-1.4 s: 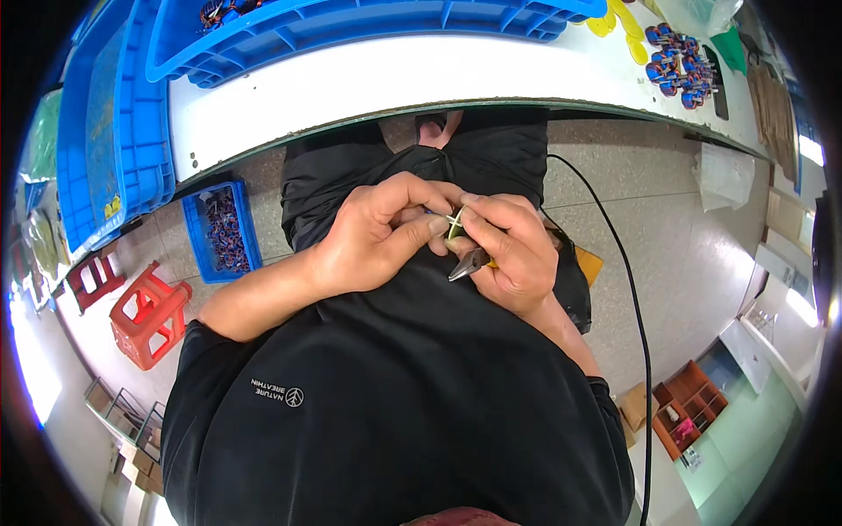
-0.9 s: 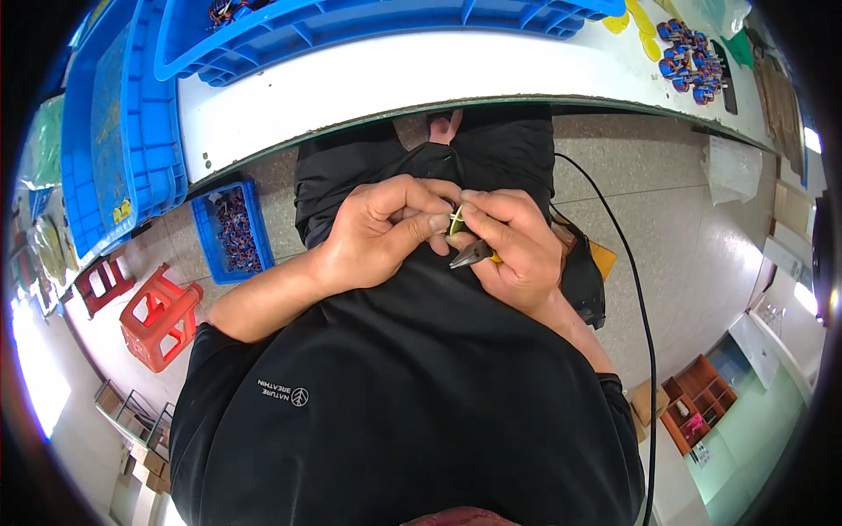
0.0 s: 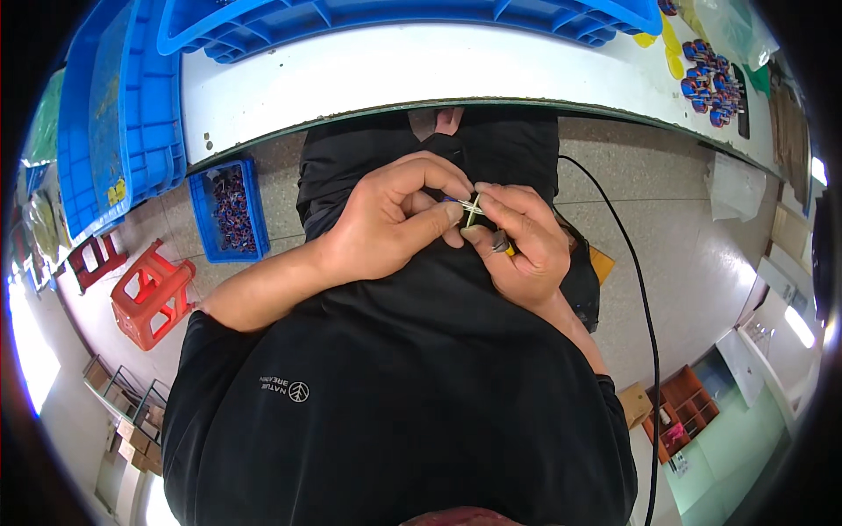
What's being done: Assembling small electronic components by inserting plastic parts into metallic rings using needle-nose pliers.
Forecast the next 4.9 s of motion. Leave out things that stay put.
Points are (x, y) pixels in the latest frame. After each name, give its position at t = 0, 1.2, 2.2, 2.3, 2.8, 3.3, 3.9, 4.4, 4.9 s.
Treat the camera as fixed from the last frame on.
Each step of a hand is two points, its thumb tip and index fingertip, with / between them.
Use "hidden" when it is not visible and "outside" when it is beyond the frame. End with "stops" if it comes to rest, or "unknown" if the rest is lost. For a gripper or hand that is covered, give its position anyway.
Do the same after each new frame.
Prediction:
needle-nose pliers with yellow handles: (501, 243) (516, 230) (516, 194) (515, 194) (501, 197) (498, 201) (493, 203) (492, 213) (492, 216)
blue ring coil with copper windings: (451, 205) (470, 201) (454, 177) (452, 178) (453, 192) (450, 194) (449, 201) stops
yellow plastic disc: (472, 210) (487, 194) (476, 169) (472, 169) (471, 178) (464, 181) (461, 188) stops
left hand: (448, 216)/(459, 202) (462, 206)/(479, 193) (468, 208)/(473, 150) (464, 200)/(471, 151) (461, 206)/(474, 166) (460, 214)/(468, 176) (458, 217)/(469, 182) (455, 223)/(471, 189) (455, 222)/(470, 194)
right hand: (467, 227)/(476, 200) (479, 218)/(488, 189) (514, 206)/(512, 173) (516, 211)/(509, 180) (507, 211)/(499, 201) (505, 217)/(508, 221) (510, 221)/(519, 231) (505, 233)/(519, 243) (507, 235)/(517, 244)

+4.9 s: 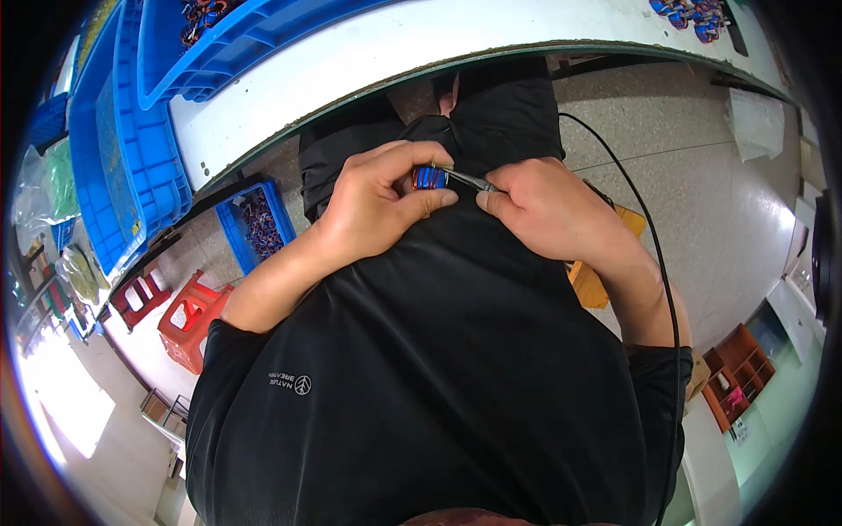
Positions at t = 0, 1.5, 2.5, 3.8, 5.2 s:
needle-nose pliers with yellow handles: (479, 184) (508, 159) (477, 144) (480, 163) (495, 165)
blue ring coil with copper windings: (429, 178) (448, 152) (421, 137) (432, 168) (431, 153)
yellow plastic disc: (439, 167) (448, 134) (424, 114) (438, 147) (435, 136)
left hand: (440, 197)/(446, 165) (448, 171)/(443, 124) (433, 149)/(428, 116) (440, 175)/(443, 149) (438, 176)/(429, 130)
right hand: (497, 201)/(514, 209) (450, 177)/(460, 132) (486, 161)/(475, 132) (500, 179)/(495, 162) (455, 179)/(455, 141)

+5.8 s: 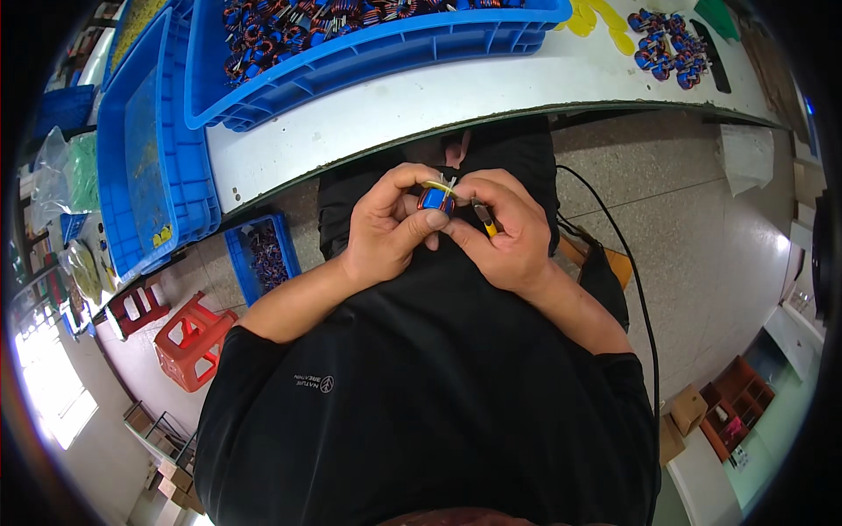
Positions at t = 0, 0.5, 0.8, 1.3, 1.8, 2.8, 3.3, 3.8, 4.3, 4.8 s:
needle-nose pliers with yellow handles: (484, 217) (489, 223) (489, 229) (481, 224) (485, 201) (473, 226) (457, 206) (432, 178) (438, 186) (429, 179)
blue ring coil with copper windings: (435, 201) (435, 208) (439, 209) (437, 199) (438, 189) (448, 205) (447, 181) (428, 154) (433, 159) (427, 155)
yellow plastic disc: (439, 187) (439, 193) (444, 197) (442, 186) (443, 175) (449, 190) (447, 166) (430, 141) (434, 146) (427, 143)
left hand: (442, 219)/(435, 177) (440, 225)/(436, 187) (442, 221)/(440, 184) (436, 211)/(441, 163) (425, 192)/(449, 162) (441, 209)/(434, 153) (447, 194)/(455, 162) (428, 157)/(452, 148) (433, 163)/(455, 153) (422, 162)/(449, 156)
right hand: (449, 226)/(455, 195) (452, 226)/(456, 196) (452, 227)/(458, 201) (453, 218)/(455, 189) (453, 210)/(459, 175) (456, 215)/(456, 188) (458, 198)/(454, 171) (442, 170)/(430, 140) (444, 170)/(431, 140) (437, 168)/(425, 139)

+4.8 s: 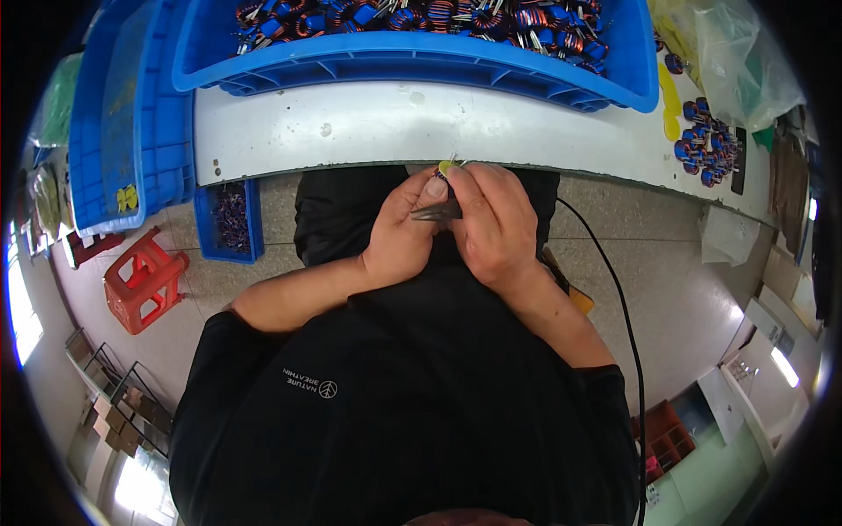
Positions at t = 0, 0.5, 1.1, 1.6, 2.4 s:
needle-nose pliers with yellow handles: (441, 212) (458, 222) (497, 221) (500, 224) (494, 229)
blue ring coil with copper windings: (443, 181) (455, 188) (454, 214) (453, 217) (451, 223)
yellow plastic disc: (447, 168) (460, 176) (460, 209) (458, 212) (457, 218)
left hand: (435, 185)/(463, 185) (449, 189)/(468, 174) (454, 225)/(477, 186) (451, 222)/(479, 191) (457, 241)/(470, 202)
right hand: (450, 199)/(451, 170) (464, 211)/(461, 189) (490, 235)/(497, 206) (491, 235)/(503, 205) (492, 241)/(503, 223)

